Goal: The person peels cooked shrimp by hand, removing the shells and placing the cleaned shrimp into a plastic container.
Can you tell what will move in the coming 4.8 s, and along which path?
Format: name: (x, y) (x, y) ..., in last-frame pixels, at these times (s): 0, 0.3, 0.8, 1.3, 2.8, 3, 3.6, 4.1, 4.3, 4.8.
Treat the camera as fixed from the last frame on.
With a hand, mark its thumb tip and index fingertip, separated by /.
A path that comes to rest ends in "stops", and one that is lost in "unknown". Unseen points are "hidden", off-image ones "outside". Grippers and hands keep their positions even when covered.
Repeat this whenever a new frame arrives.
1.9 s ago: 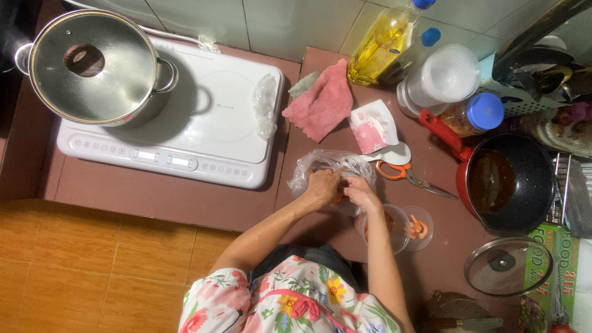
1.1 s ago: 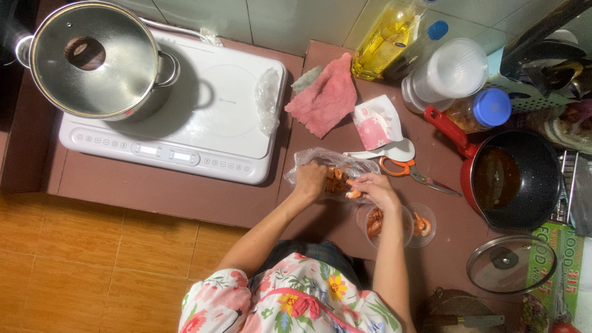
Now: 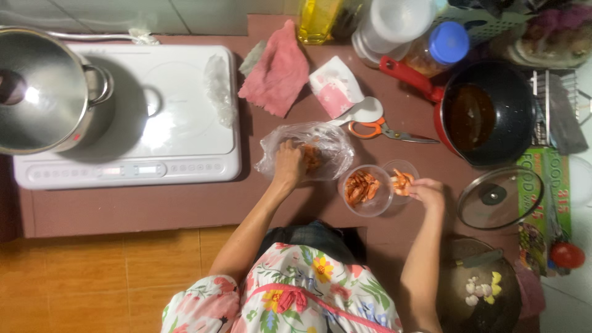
cooked orange shrimp: hidden hidden (372, 190) (315, 160) (315, 161) (322, 170) (311, 153) (320, 164) (322, 165) (317, 154)
left hand: (300, 161)/(299, 154) (299, 161)/(299, 153) (312, 168)/(315, 161) (312, 154)/(313, 144) (308, 156)/(310, 150) (316, 172)/(313, 167) (312, 169)/(309, 159) (314, 164)/(307, 161) (315, 162)/(311, 159) (307, 158)/(307, 152)
right hand: (408, 187)/(411, 181) (369, 193)/(376, 196) (375, 196)/(375, 192) (320, 159)/(317, 151) (321, 161)/(318, 153) (324, 162)/(319, 155) (325, 160)/(319, 153) (322, 161)/(320, 153) (320, 163)/(319, 154) (326, 157)/(326, 147)

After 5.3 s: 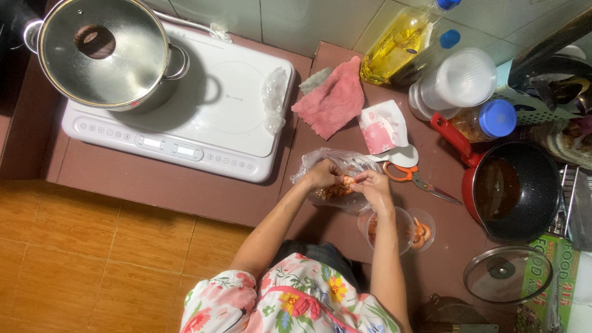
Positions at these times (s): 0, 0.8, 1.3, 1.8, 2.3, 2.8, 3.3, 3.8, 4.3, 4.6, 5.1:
left hand: (342, 181)/(342, 181) (342, 186)/(341, 179) (345, 193)/(338, 188) (336, 180)/(335, 177) (339, 194)/(351, 182) (348, 185)/(350, 183) (348, 188)/(351, 186) (350, 183)/(348, 185) (353, 181)/(353, 185) (351, 184)/(347, 182) (348, 188)/(344, 182)
right hand: (353, 187)/(355, 178) (346, 191)/(346, 184) (348, 192)/(350, 184) (363, 184)/(365, 177) (358, 184)/(358, 178) (356, 189)/(356, 182) (356, 187)/(356, 181) (354, 188)/(354, 181) (356, 186)/(355, 177) (357, 170)/(351, 169) (355, 184)/(351, 176)

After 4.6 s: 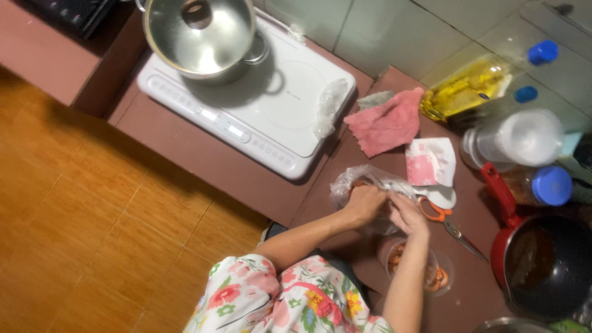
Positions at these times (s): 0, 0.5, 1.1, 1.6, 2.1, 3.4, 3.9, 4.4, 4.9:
cooked orange shrimp: (381, 201) (383, 204) (383, 210) (383, 209) (386, 203) (379, 207) (377, 207) (393, 209) (442, 230)
left hand: (384, 206)/(380, 202) (379, 209)/(375, 202) (370, 198)/(363, 195) (368, 199)/(366, 194) (381, 209)/(380, 207) (373, 209)/(368, 203) (372, 201)/(368, 194) (366, 188)/(364, 187) (363, 191)/(362, 190)
right hand: (390, 194)/(383, 192) (385, 208)/(383, 198) (390, 213)/(391, 206) (389, 209)/(390, 205) (385, 209)/(384, 202) (383, 210)/(383, 203) (378, 208)/(382, 205) (396, 210)/(400, 209) (449, 242)/(452, 236)

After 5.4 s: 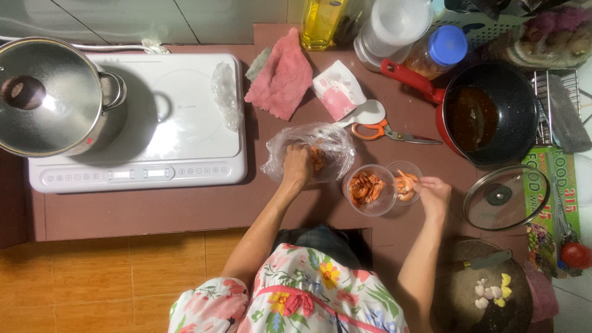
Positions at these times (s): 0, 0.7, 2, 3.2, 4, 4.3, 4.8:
cooked orange shrimp: hidden (367, 186) (320, 163) (320, 159) (322, 172) (325, 167) (328, 157)
left hand: (305, 160)/(308, 151) (310, 180)/(315, 152) (316, 165)/(311, 159) (313, 170)/(317, 153) (319, 171)/(318, 167) (309, 163)/(308, 157) (318, 166)/(323, 153)
right hand: (414, 184)/(421, 180) (362, 192)/(368, 187) (332, 168)/(323, 153) (332, 160)/(330, 153) (329, 170)/(326, 164) (333, 165)/(329, 160) (336, 158)/(333, 154)

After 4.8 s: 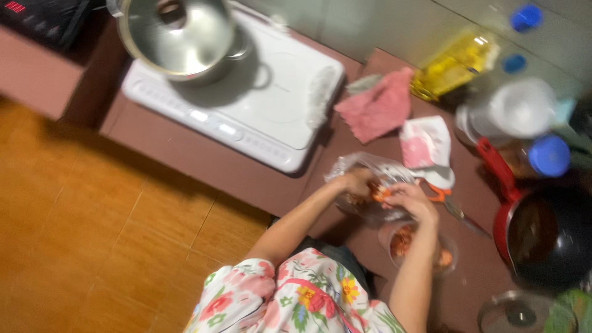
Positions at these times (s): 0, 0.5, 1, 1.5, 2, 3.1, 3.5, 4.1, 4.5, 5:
left hand: (369, 196)/(378, 187) (377, 195)/(372, 191) (379, 195)/(373, 187) (379, 198)/(377, 198) (382, 192)/(383, 195) (378, 185)/(375, 186) (379, 191)/(374, 186) (376, 190)/(378, 181) stops
right hand: (388, 198)/(386, 193) (383, 198)/(382, 192) (385, 197)/(382, 190) (383, 199)/(383, 193) (388, 196)/(389, 190) (379, 194)/(379, 183) (384, 197)/(383, 196) stops

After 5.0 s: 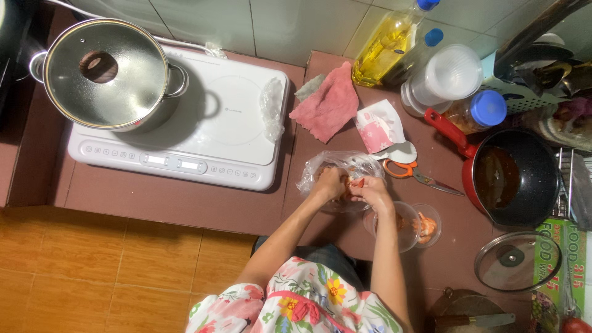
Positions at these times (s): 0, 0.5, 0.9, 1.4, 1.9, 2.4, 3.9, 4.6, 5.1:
cooked orange shrimp: (354, 182) (354, 181) (343, 182) (349, 181) (363, 182) (351, 182) (361, 190) (357, 186) (427, 222)
left hand: (342, 181)/(345, 179) (344, 189)/(342, 185) (341, 176)/(345, 181) (344, 183)/(345, 180) (335, 184)/(337, 179) (347, 185)/(348, 182) (337, 188)/(334, 186) (352, 192)/(351, 189) (333, 183)/(338, 176)
right hand: (351, 187)/(351, 184) (351, 188)/(349, 183) (350, 185)/(349, 181) (344, 186)/(345, 182) (365, 191)/(368, 186) (353, 193)/(354, 188) (363, 195)/(365, 190) (357, 196)/(358, 184) (431, 226)/(432, 219)

